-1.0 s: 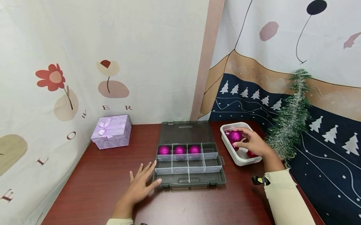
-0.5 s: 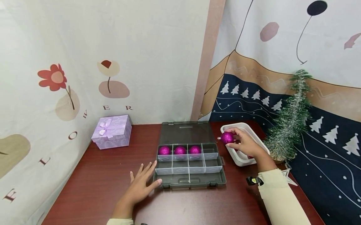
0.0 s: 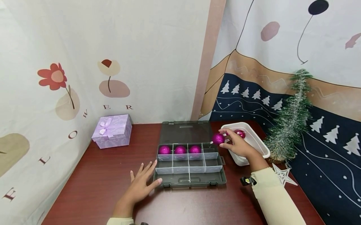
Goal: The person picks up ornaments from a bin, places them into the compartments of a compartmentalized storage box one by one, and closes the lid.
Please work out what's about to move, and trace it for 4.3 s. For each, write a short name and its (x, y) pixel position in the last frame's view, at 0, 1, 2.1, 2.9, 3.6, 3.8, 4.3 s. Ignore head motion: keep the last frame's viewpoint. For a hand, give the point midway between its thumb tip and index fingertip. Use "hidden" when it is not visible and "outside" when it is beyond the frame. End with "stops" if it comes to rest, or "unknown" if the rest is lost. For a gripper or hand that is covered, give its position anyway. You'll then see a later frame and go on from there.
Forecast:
glittery magenta ball ornament: (218, 139) (212, 141) (209, 148) stops
right hand: (215, 138) (207, 142) (207, 145) (228, 137) (231, 143) stops

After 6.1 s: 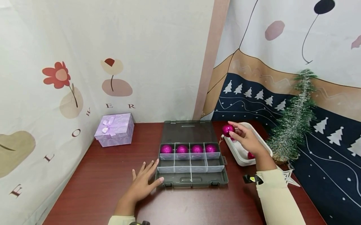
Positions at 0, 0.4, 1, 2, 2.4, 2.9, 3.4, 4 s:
shiny pink ball ornament: (228, 130) (214, 134) (199, 140) (170, 152) (168, 157) (167, 160) stops
right hand: (225, 128) (210, 133) (195, 141) (165, 152) (162, 157) (160, 160) (164, 159) (184, 151)

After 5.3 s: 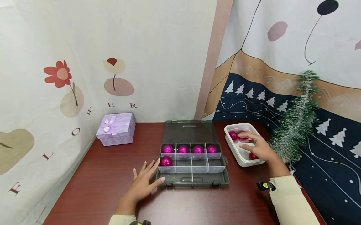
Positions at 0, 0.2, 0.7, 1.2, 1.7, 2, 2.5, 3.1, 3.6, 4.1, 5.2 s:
shiny pink ball ornament: (254, 156) (254, 156) (254, 156) (255, 155) (252, 156) (252, 155) (249, 148) (249, 140) (247, 136) (227, 139) (190, 151)
right hand: (234, 141) (239, 141) (243, 146) (246, 151) (247, 155) (247, 155) (244, 145) (242, 141) (241, 136) (224, 138) (184, 152)

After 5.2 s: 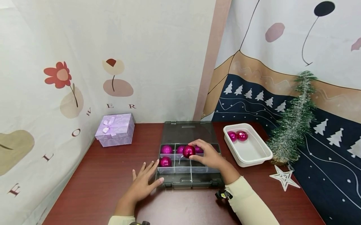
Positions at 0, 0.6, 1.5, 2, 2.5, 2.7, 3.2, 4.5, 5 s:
shiny pink ball ornament: (189, 151) (185, 155) (183, 160) stops
right hand: (184, 153) (180, 156) (177, 160) (180, 158) (198, 148) (205, 145) (219, 139) (229, 135) (228, 136)

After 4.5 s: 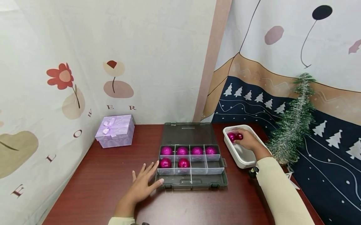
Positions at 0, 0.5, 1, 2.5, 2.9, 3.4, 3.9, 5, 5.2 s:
shiny pink ball ornament: (239, 136) (239, 137) (238, 136) (235, 134) (229, 136) (214, 144) (204, 152) (200, 159) (199, 160)
right hand: (229, 136) (228, 137) (229, 139) (232, 134) (225, 137) (210, 145) (199, 153) (194, 161) (194, 161)

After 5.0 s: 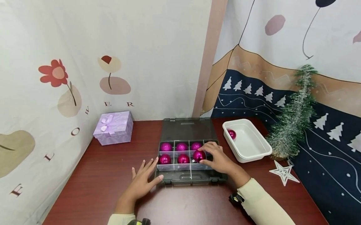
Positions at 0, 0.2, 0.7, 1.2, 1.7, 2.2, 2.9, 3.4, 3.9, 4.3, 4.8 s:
right hand: (193, 157) (193, 157) (194, 157) (203, 148) (223, 135) (230, 131) (230, 131) (227, 133) (228, 134) (229, 133) (234, 128)

